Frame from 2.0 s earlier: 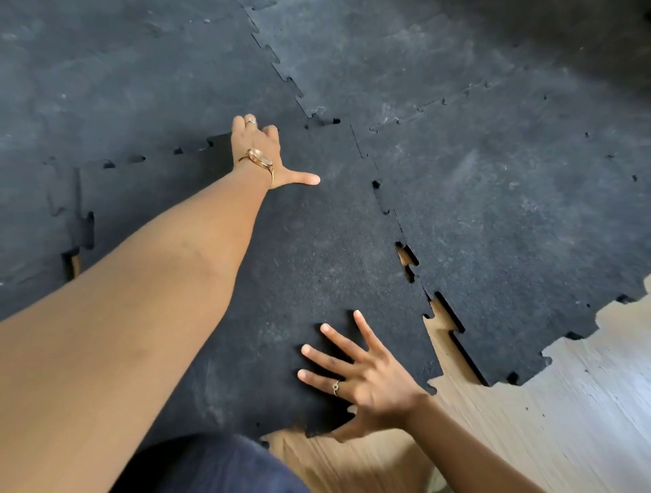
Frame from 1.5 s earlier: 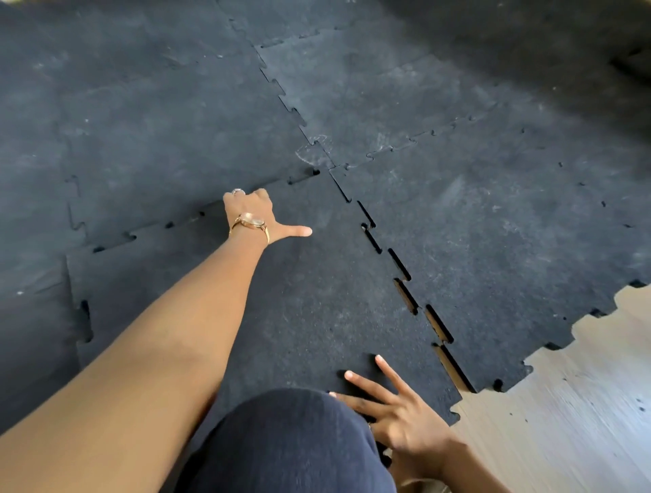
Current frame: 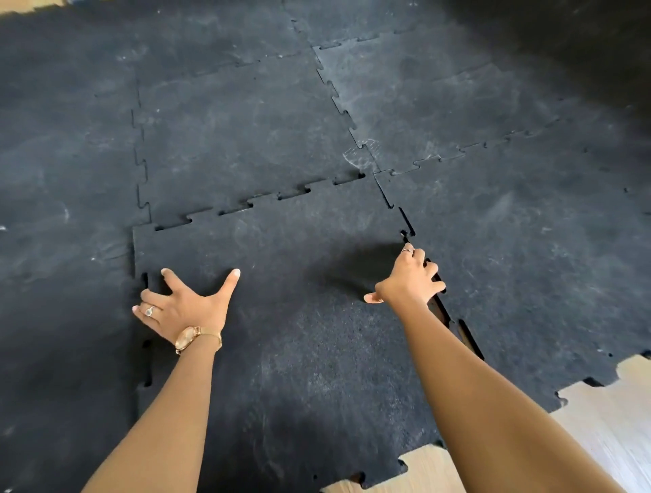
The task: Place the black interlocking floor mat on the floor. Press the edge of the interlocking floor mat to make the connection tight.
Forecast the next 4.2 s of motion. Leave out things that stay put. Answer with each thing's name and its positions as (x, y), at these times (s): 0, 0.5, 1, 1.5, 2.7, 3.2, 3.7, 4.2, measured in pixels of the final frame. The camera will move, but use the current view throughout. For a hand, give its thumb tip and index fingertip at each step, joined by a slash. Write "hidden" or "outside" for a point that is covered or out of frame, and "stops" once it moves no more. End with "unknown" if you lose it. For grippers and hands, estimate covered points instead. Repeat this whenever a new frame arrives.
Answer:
black interlocking floor mat: (285, 310) (292, 322) (294, 321) (298, 314) (282, 321) (285, 321) (284, 313) (288, 315)
left hand: (237, 274)/(167, 276) (245, 300)/(175, 289) (251, 303)/(177, 298) (240, 285)/(178, 272) (236, 293)/(178, 273) (264, 280)/(222, 236) (347, 225)/(323, 195) (341, 226)/(311, 198)
right hand: (371, 297)/(414, 248) (380, 293)/(421, 266) (380, 257)/(418, 263) (400, 242)/(422, 256) (382, 239)/(416, 250) (369, 258)/(410, 234) (358, 272)/(402, 226) (364, 277)/(400, 225)

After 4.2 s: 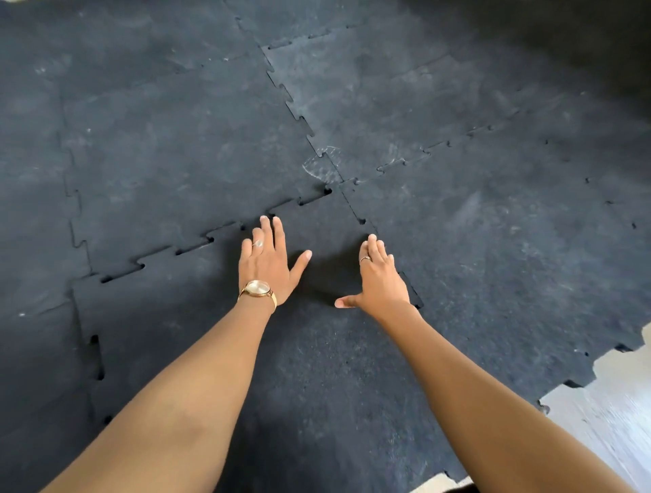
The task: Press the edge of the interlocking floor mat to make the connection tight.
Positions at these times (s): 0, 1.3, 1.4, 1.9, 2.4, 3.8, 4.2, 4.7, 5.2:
black interlocking floor mat: (259, 346) (247, 340) stops
left hand: (305, 247)/(270, 219) (309, 241)/(290, 211) (308, 240)/(290, 212) (310, 238)/(279, 210) (310, 238)/(280, 212) (321, 238)/(283, 209) (321, 240)/(283, 212) (325, 275)/(303, 243) (329, 268)/(307, 236)
right hand: (334, 301)/(368, 240) (372, 247)/(381, 251) (369, 247)/(373, 227) (351, 208)/(342, 186) (344, 221)/(342, 195) (338, 200)/(379, 178) (366, 247)/(398, 226) (358, 292)/(371, 252) (360, 285)/(372, 248)

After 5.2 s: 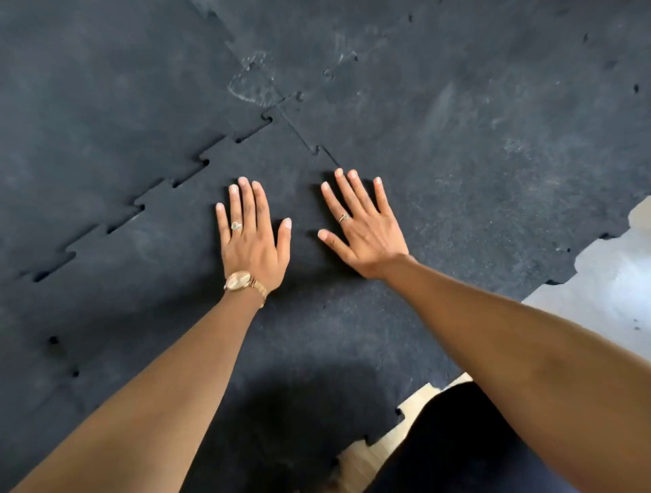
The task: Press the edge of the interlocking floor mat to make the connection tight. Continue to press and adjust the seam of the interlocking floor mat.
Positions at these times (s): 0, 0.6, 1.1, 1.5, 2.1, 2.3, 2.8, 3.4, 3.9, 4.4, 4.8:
left hand: (284, 218)/(251, 185) (303, 242)/(272, 212) (302, 240)/(272, 210) (301, 241)/(272, 210) (315, 252)/(274, 234) (311, 252)/(272, 235) (272, 288)/(219, 278) (274, 285)/(222, 271) (271, 282)/(222, 271) (208, 273)/(152, 267) (211, 273)/(158, 267)
right hand: (323, 229)/(331, 183) (359, 305)/(376, 249) (359, 312)/(375, 251) (360, 310)/(375, 252) (369, 295)/(382, 244) (361, 258)/(374, 207) (354, 266)/(368, 213) (349, 258)/(354, 207) (290, 173)/(302, 134) (277, 165)/(299, 125) (164, 141)/(170, 93)

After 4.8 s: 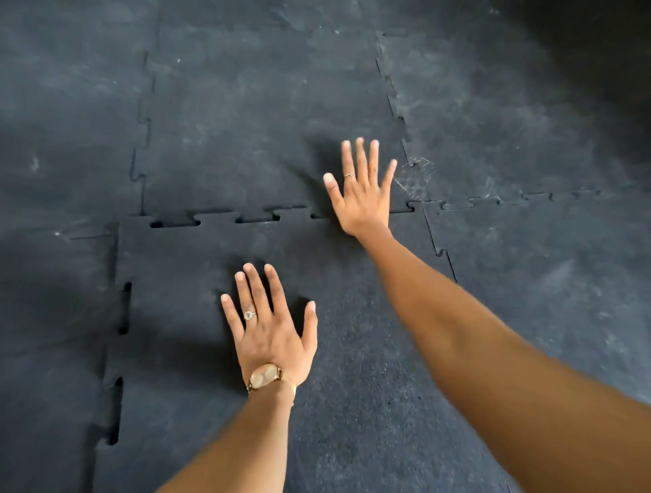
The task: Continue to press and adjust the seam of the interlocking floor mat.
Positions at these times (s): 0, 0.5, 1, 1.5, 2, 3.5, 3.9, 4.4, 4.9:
left hand: (306, 304)/(263, 271) (307, 307)/(264, 272) (306, 304)/(263, 270) (221, 270)/(169, 248) (220, 269)/(169, 245) (155, 286)/(104, 268) (79, 308)/(23, 303) stops
right hand: (330, 178)/(355, 149) (330, 177)/(351, 150) (322, 162)/(347, 131) (326, 164)/(343, 137) (246, 174)/(275, 143) (160, 179)/(195, 141) (164, 181)/(201, 151) (38, 183)/(68, 131) (75, 185)/(105, 145)

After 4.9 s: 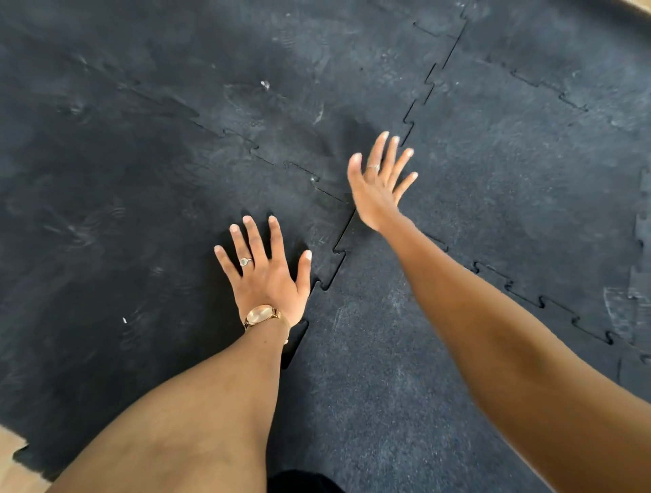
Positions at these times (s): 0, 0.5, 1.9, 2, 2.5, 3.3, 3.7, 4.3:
left hand: (303, 252)/(268, 219) (303, 252)/(268, 221) (242, 300)/(224, 262) (242, 298)/(225, 261) (213, 335)/(202, 290) (187, 359)/(183, 320) (189, 356)/(186, 324) (190, 325)/(175, 289)
right hand: (355, 155)/(387, 134) (340, 166)/(374, 140) (293, 270)/(327, 237) (299, 265)/(339, 235) (267, 328)/(300, 291) (205, 422)/(255, 366) (210, 403)/(260, 345) (243, 302)/(297, 259)

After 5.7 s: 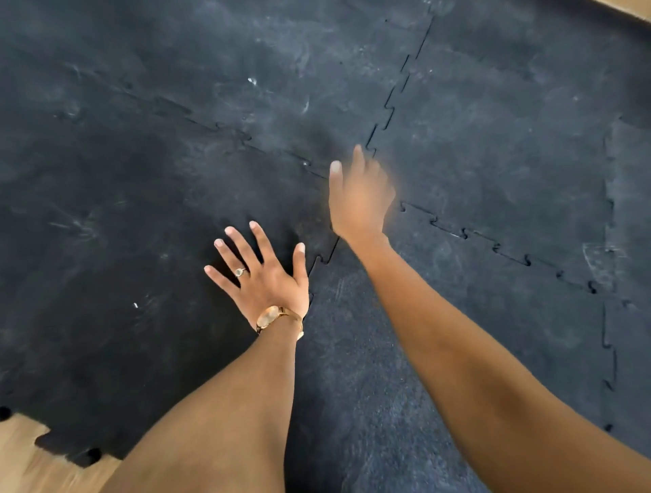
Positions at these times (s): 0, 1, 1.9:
left hand: (297, 246)/(249, 228) (298, 248)/(250, 228) (312, 273)/(282, 237)
right hand: (337, 164)/(362, 145) (384, 190)/(413, 172) (363, 297)/(395, 274)

